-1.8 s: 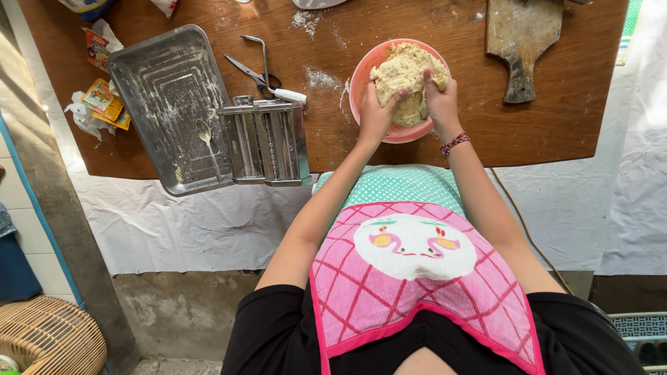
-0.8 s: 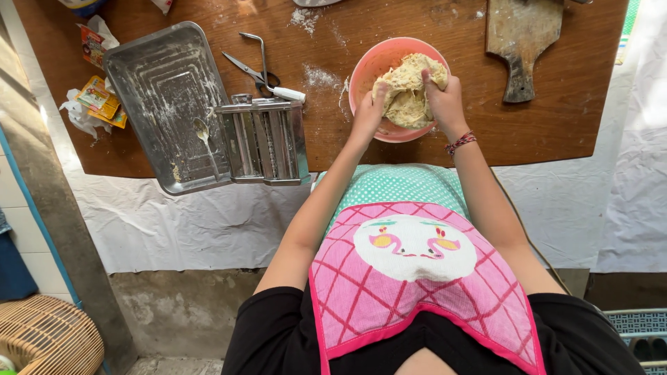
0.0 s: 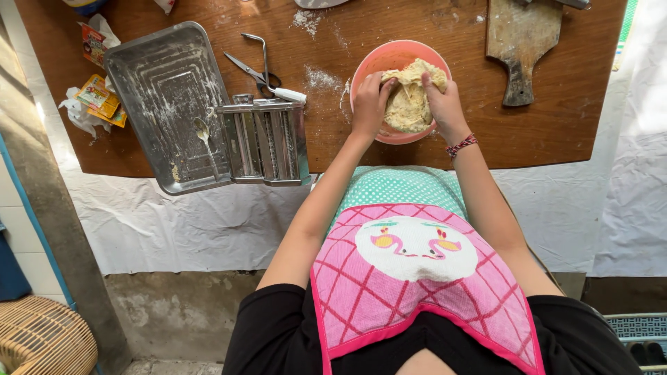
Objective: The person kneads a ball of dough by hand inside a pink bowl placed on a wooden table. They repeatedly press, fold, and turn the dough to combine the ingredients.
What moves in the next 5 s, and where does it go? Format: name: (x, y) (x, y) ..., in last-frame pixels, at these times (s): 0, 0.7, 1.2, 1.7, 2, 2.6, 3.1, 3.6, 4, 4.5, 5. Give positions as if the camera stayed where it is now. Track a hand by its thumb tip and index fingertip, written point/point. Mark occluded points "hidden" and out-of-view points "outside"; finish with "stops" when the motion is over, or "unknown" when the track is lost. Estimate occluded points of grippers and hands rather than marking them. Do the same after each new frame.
pale yellow dough: (412, 96) (410, 96) (417, 94) (421, 95) (428, 88) (383, 92) (387, 99) (403, 113) (406, 112) stops
left hand: (395, 82)/(388, 74) (383, 77)/(382, 93) (376, 78)/(381, 94) (382, 82)/(385, 97) (389, 72)/(383, 90) (358, 75)/(367, 66) (380, 78)/(386, 75) (402, 103)/(404, 91) (407, 108)/(406, 85) (419, 108)/(404, 88) (408, 110)/(401, 94)
right hand: (416, 64)/(411, 77) (414, 67)/(414, 84) (429, 69)/(427, 83) (435, 70)/(434, 86) (440, 65)/(449, 86) (360, 118)/(372, 116) (401, 112)/(398, 114) (421, 133)/(403, 121) (424, 115)/(410, 116) (439, 111)/(423, 111) (432, 122)/(421, 107)

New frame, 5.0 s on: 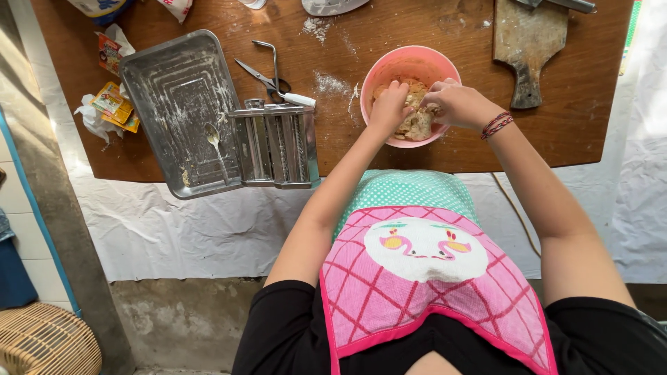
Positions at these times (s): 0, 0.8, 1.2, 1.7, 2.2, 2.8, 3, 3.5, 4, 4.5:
pale yellow dough: (412, 109) (410, 109) (398, 110) (397, 115) (394, 118) (392, 114) (394, 111) (394, 112) (402, 107) (398, 106)
pink plastic bowl: (411, 96) (406, 99) (404, 102) (402, 108) (400, 111) (400, 106) (401, 106) (402, 106) (401, 100) (406, 96)
left hand: (412, 111)/(404, 96) (408, 86)/(402, 86) (413, 89)/(419, 81) (418, 90)/(421, 73) (418, 87)/(421, 77) (422, 108)/(429, 89) (432, 113)/(434, 93) (431, 109)/(435, 93) (401, 50)/(413, 45) (372, 101)/(363, 95)
right hand: (436, 122)/(424, 107) (426, 88)/(420, 86) (413, 113)/(420, 113) (410, 107)/(418, 110) (410, 108)/(416, 116) (431, 85)/(434, 94) (435, 87)/(438, 96) (436, 86)/(439, 97) (433, 81)/(435, 78) (386, 92)/(396, 72)

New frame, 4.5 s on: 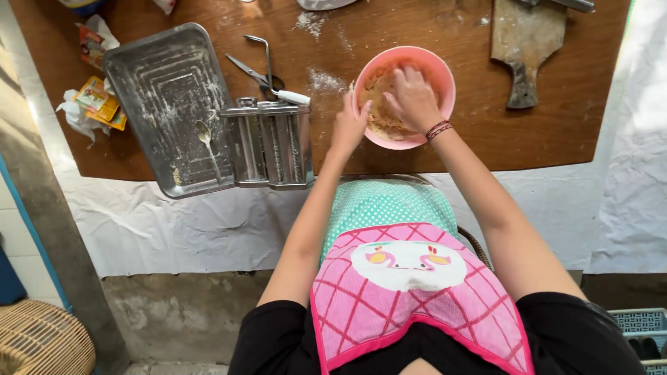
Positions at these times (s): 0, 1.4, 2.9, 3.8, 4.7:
pale yellow dough: (396, 106) (413, 109) (396, 112) (393, 110) (392, 118)
left hand: (369, 102)/(360, 95) (360, 103)/(359, 84) (359, 103)/(360, 86) (360, 103)/(362, 83) (358, 118)/(358, 86)
right hand: (384, 92)/(394, 71) (365, 107)/(366, 87) (413, 93)/(421, 97) (383, 83)/(389, 81) (368, 106)/(375, 104)

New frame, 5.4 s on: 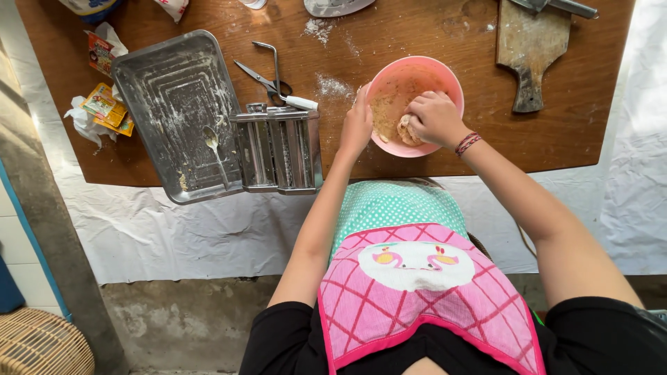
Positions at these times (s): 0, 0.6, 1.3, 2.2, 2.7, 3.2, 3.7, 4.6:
pale yellow dough: (419, 125) (412, 115) (408, 122) (412, 116) (410, 127) (402, 121) (399, 132) (399, 123)
left hand: (368, 111)/(371, 84) (375, 87)/(380, 72) (375, 97)/(378, 81) (376, 96)/(382, 80) (379, 89)/(387, 74) (379, 91)/(386, 71) (368, 101)/(371, 81) (372, 96)/(371, 74)
right hand: (411, 116)/(408, 113) (388, 113)/(398, 112) (383, 101)/(388, 93) (406, 98)/(418, 90) (423, 88)/(431, 119) (384, 110)/(382, 109) (368, 134)/(373, 123) (382, 107)/(381, 95)

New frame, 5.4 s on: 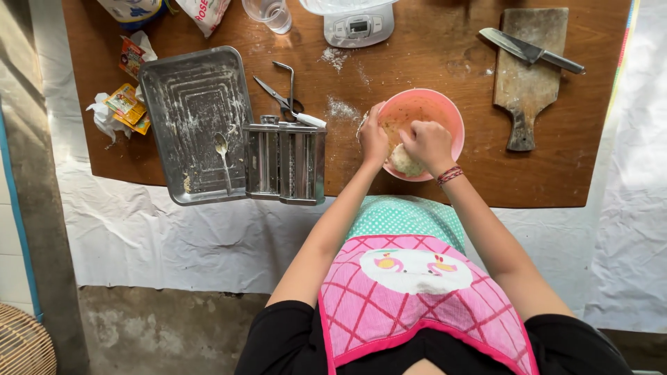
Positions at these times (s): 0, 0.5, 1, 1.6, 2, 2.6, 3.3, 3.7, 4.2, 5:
pale yellow dough: (411, 155) (408, 156) (409, 147) (413, 134) (410, 153) (411, 147) (410, 139) (408, 148) (402, 150) (404, 145)
right hand: (399, 134)/(417, 140) (392, 152)/(398, 148) (384, 134)/(394, 131) (415, 113)/(412, 102) (389, 144)/(401, 135) (393, 121)/(399, 128) (380, 104)/(390, 117) (413, 134)/(424, 127) (400, 137)/(409, 133) (379, 135)/(385, 131)

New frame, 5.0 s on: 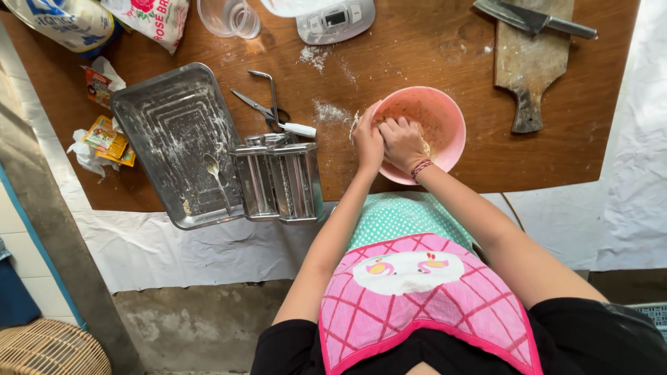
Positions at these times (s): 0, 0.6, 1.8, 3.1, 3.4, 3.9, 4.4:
right hand: (377, 139)/(383, 134) (388, 110)/(388, 110) (388, 132)/(400, 132) (384, 148)/(393, 138) (386, 156)/(390, 142) (382, 148)/(381, 136) (388, 149)/(387, 134)

